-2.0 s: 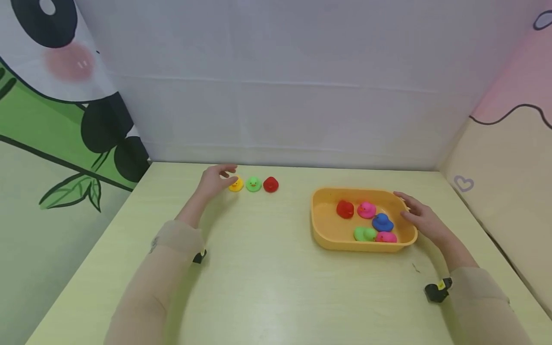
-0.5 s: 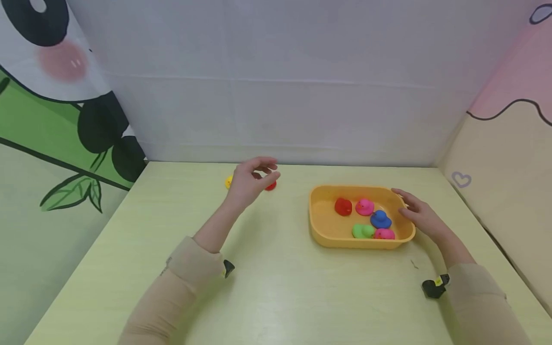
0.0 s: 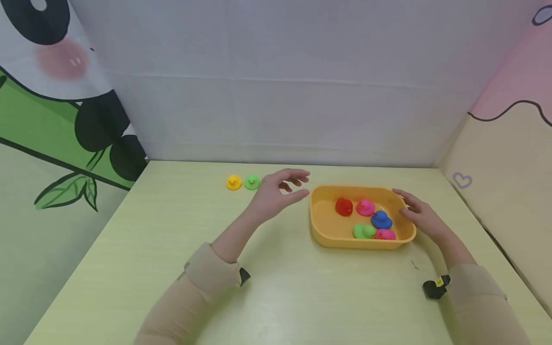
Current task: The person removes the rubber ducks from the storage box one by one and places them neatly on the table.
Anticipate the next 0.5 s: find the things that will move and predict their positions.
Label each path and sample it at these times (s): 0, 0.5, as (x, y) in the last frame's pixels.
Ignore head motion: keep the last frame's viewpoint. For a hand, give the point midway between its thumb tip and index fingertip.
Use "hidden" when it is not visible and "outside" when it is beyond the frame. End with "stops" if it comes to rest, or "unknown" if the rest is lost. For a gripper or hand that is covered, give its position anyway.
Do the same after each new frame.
left hand: (301, 183) (323, 200)

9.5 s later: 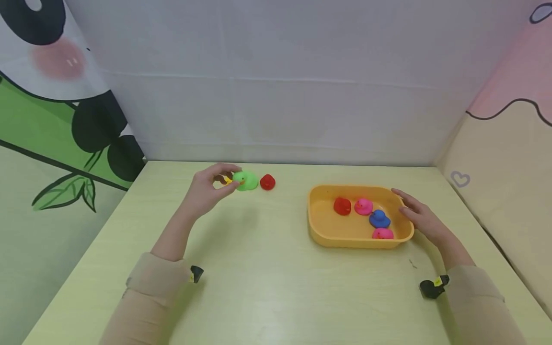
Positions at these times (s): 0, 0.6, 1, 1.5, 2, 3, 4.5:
green rubber duck: (244, 180) (222, 180) (214, 179) (209, 182) (211, 182) stops
left hand: (233, 177) (212, 176) (205, 177) (201, 179) (204, 178) (205, 177) (217, 157)

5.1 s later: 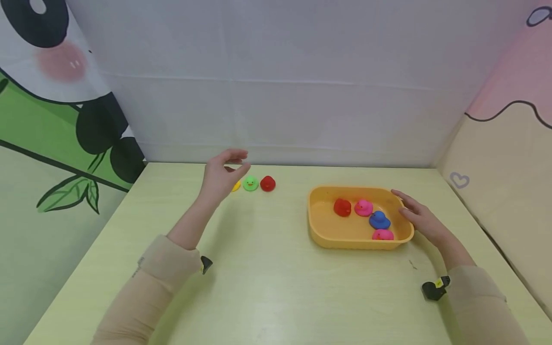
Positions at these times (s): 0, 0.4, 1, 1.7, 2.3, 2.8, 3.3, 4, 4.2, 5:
red rubber duck: (342, 207) (342, 207) (342, 207) (342, 207) (342, 207) (342, 207) (342, 207) (340, 215) (340, 214) (339, 223)
left hand: (241, 159) (252, 169) (275, 177) (314, 196) (329, 201) (338, 207) (337, 210) (337, 214) (337, 215) (336, 222)

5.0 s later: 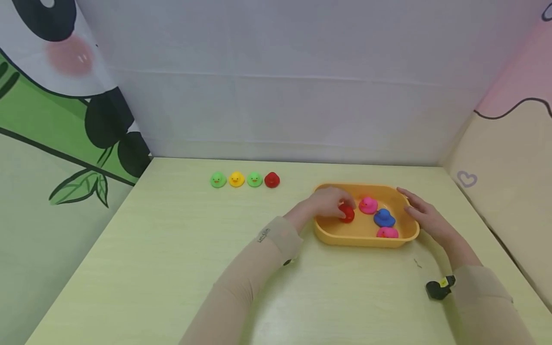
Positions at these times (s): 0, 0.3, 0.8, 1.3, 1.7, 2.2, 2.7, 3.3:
red rubber duck: (346, 213) (345, 213) (348, 211) (349, 200) (343, 200) (333, 198) (323, 199) (300, 217)
left hand: (342, 212) (342, 212) (344, 208) (344, 198) (339, 197) (329, 194) (319, 194) (297, 209)
right hand: (392, 198) (391, 198) (390, 198) (392, 198) (391, 198) (389, 198) (389, 199) (387, 213)

